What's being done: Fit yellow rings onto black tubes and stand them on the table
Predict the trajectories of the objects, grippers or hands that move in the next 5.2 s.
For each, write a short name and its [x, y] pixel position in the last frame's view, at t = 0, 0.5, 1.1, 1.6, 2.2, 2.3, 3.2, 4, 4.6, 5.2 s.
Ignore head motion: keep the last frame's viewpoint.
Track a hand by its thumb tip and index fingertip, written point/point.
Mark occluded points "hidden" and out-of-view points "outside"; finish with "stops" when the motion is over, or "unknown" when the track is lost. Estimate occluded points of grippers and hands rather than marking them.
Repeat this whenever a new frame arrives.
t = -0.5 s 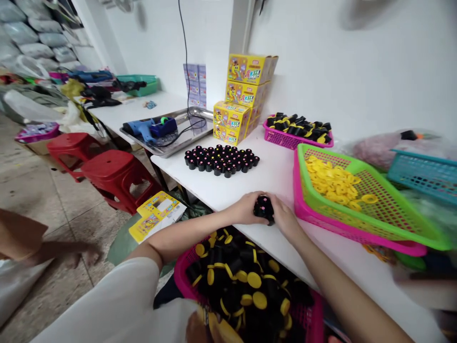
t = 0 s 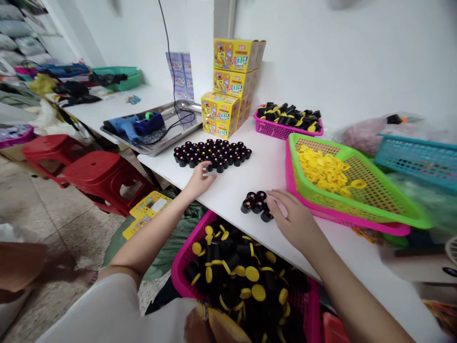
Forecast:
bunch of black tubes: [216, 165] [218, 165] [228, 167] [241, 183] stops
black tube: hidden hidden hidden hidden [250, 206] [251, 208] [258, 228] [254, 228] [256, 226] [258, 229]
yellow ring with cap: hidden hidden hidden hidden hidden [343, 193] [261, 224] [256, 225] [259, 223] [261, 223]
left hand: [217, 176]/[212, 163] [219, 178]/[212, 158] [231, 182]/[226, 157] [244, 199]/[243, 173] [246, 212]/[242, 205] [251, 215]/[244, 204] [260, 234]/[257, 223] [259, 230]/[255, 220] [255, 233]/[248, 223] [255, 236]/[263, 213]
right hand: [268, 198]/[264, 192] [234, 159]/[236, 158] [232, 165]/[225, 159] [253, 180]/[241, 170] unknown

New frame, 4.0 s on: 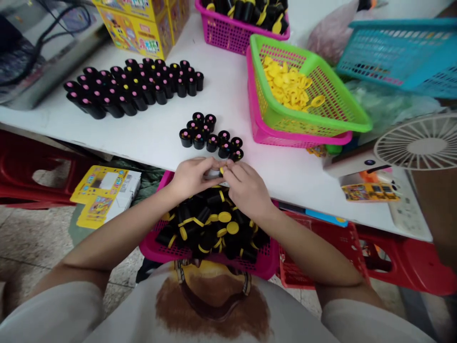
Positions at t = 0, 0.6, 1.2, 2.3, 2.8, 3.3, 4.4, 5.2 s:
black tube: [221, 174] [223, 172] [225, 174] [228, 236] [237, 252] [245, 275] hidden hidden
yellow ring with cap: [223, 171] [225, 168] [227, 167] [228, 222] [237, 236] [248, 283] hidden hidden
black tube: [237, 155] [237, 155] [237, 155] [237, 155] [237, 155] [237, 155] [236, 153] [240, 181]
left hand: [226, 175]/[221, 166] [224, 178]/[213, 171] [223, 182]/[228, 156] [232, 211]/[239, 227] [234, 223]/[235, 233] [251, 298]/[240, 283] [230, 155]/[234, 149] [243, 187]/[241, 167]
right hand: [233, 171]/[219, 173] [238, 175]/[222, 172] [235, 175]/[227, 171] [232, 235]/[231, 219] [245, 255]/[242, 239] [253, 297]/[238, 254] [297, 88]/[304, 106] [252, 187]/[242, 180]

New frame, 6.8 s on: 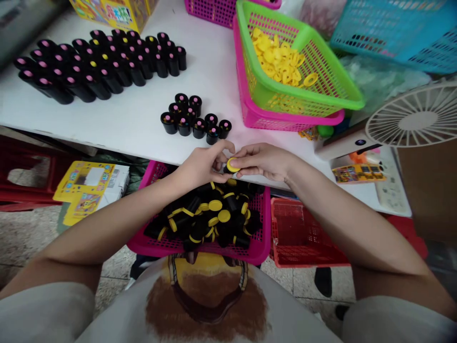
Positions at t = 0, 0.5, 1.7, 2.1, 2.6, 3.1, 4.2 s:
black tube: [224, 129] [224, 129] [235, 162] stops
yellow ring with cap: hidden hidden hidden [313, 92] [240, 157] stops
left hand: [228, 179]/[232, 157] [225, 180]/[228, 152] [229, 166]/[236, 160] [239, 169]/[243, 157] [238, 168]/[244, 148] [238, 171]/[236, 162] [239, 169]/[240, 156]
right hand: [227, 167]/[231, 163] [229, 158]/[229, 155] [285, 101]/[288, 101] [310, 86]/[291, 88] [244, 153]/[241, 151] [238, 150]/[240, 151] [248, 166]/[241, 160]

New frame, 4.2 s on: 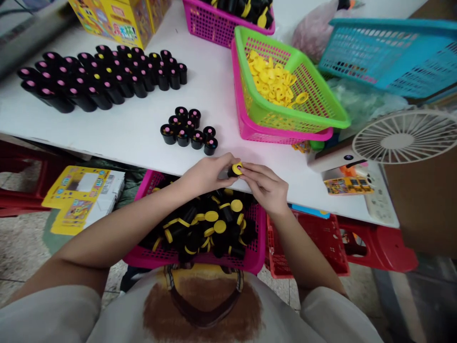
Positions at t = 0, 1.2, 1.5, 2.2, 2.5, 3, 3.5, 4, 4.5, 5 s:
black tube: [233, 171] [233, 170] [249, 196] hidden hidden hidden hidden hidden hidden hidden
yellow ring with cap: [238, 168] [237, 168] [257, 198] hidden hidden hidden hidden hidden hidden hidden
black tube: [211, 146] [211, 146] [211, 146] [212, 154] [225, 171] [227, 171] [227, 173] [226, 170] [222, 170] [226, 173]
yellow ring with cap: hidden hidden hidden hidden hidden [297, 100] [270, 128] [230, 167] [227, 167] [230, 171]
left hand: [235, 180]/[237, 167] [235, 179]/[232, 160] [229, 188]/[234, 168] [210, 158]/[213, 150] [230, 181]/[229, 169] [230, 185]/[233, 169] [230, 185]/[234, 171] [235, 184]/[234, 152] [224, 178]/[234, 150] [232, 182]/[234, 152]
right hand: [244, 178]/[237, 171] [233, 167]/[232, 164] [256, 198]/[249, 188] [287, 84]/[296, 92] [276, 91]/[279, 103] [276, 98]/[279, 93] [286, 87]/[294, 83] [233, 175]/[228, 170] [226, 176]/[220, 177] [230, 193]/[224, 172]

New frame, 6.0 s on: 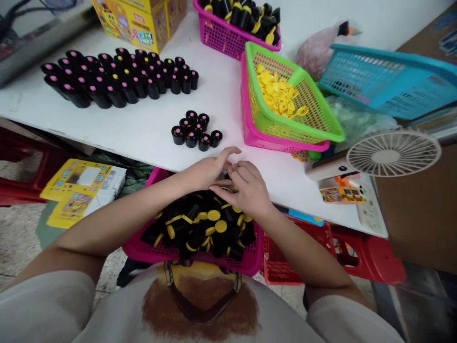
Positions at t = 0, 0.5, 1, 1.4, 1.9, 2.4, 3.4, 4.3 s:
black tube: [226, 174] [231, 177] [230, 177] [230, 174] [230, 217] [235, 216] hidden hidden
yellow ring with cap: [235, 174] [235, 174] [234, 174] [234, 173] [236, 217] [244, 215] hidden hidden
black tube: [216, 138] [216, 138] [216, 138] [216, 138] [216, 138] [216, 138] [237, 175] [234, 172]
yellow ring with cap: hidden hidden hidden hidden hidden hidden [310, 100] [239, 167]
left hand: [235, 184]/[241, 154] [234, 185]/[241, 157] [234, 186]/[241, 157] [236, 186]/[242, 164] [226, 219]/[229, 225] [233, 197]/[239, 187] [240, 184]/[238, 174] [235, 178]/[243, 162]
right hand: [214, 189]/[219, 173] [240, 172]/[236, 163] [231, 173]/[231, 167] [233, 175]/[233, 169] [228, 228]/[234, 219] [237, 228]/[236, 201] [299, 117]/[304, 107] [235, 180]/[229, 182]

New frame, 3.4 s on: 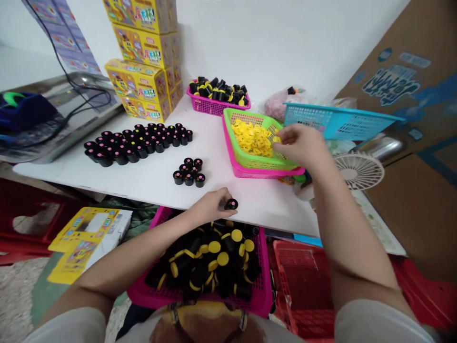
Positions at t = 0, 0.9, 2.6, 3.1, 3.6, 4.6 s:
black tube: [231, 204] [228, 201] [229, 232] [223, 255] [215, 283] hidden
yellow ring with cap: [275, 140] [231, 196] [235, 232] [228, 259] [218, 291] hidden
black tube: [200, 179] [200, 179] [200, 179] [200, 179] [200, 179] [213, 201]
left hand: [235, 212]/[232, 203] [229, 207]/[234, 192] unknown
right hand: [271, 152]/[273, 144] [229, 208]/[224, 211] [235, 234]/[229, 213] unknown

